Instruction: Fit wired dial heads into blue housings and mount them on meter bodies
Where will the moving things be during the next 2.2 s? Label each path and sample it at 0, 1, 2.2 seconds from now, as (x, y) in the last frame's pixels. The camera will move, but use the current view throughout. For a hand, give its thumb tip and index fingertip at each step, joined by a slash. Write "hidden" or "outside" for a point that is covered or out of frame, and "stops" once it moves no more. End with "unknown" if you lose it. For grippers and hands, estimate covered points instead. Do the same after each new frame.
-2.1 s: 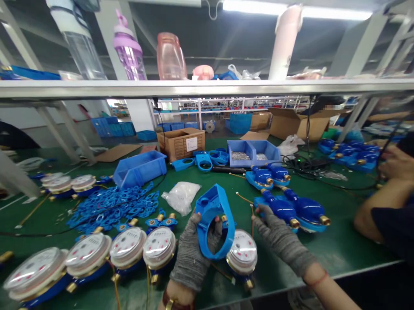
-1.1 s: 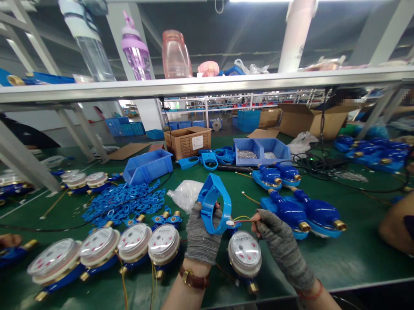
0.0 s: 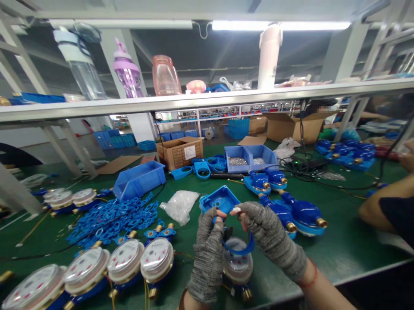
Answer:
blue plastic housing: (225, 215) hidden (220, 222)
right hand: (241, 213)/(231, 213) (246, 220)/(239, 217) (233, 211)/(239, 209)

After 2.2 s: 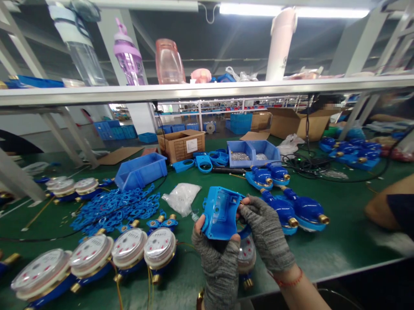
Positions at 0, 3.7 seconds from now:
blue plastic housing: (223, 215) (232, 232)
left hand: (230, 229)/(202, 219) (219, 221)/(212, 213)
right hand: (238, 204)/(242, 203) (233, 205)/(232, 205)

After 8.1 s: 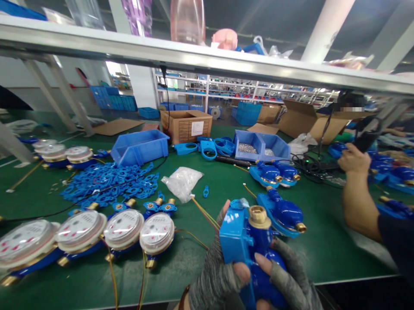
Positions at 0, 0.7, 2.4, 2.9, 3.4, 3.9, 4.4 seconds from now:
blue plastic housing: (235, 245) (231, 231) (298, 227) stops
water meter with wired dial: (264, 258) (246, 225) (310, 218) stops
blue plastic housing: (208, 149) (208, 149) (205, 147) (208, 150) (232, 203) (212, 197) (206, 193)
water meter with wired dial: (157, 233) (157, 233) hidden (205, 243) (239, 252) stops
left hand: (233, 253)/(246, 231) (235, 241)/(226, 212) unknown
right hand: (258, 288)/(256, 253) (238, 252)/(231, 218) (212, 163)/(210, 153) (213, 157)/(213, 156) (266, 238)/(253, 225) (266, 220)/(274, 221) (257, 220)/(248, 217)

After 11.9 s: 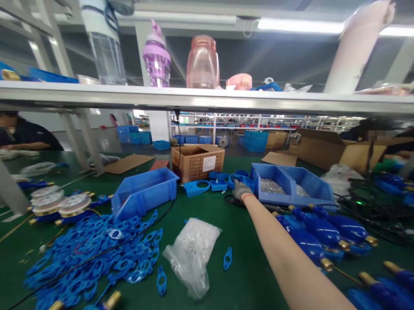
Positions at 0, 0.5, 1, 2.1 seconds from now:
blue plastic housing: (239, 182) (247, 178) hidden outside
right hand: (231, 190)/(233, 184) (251, 180)/(252, 179) unknown

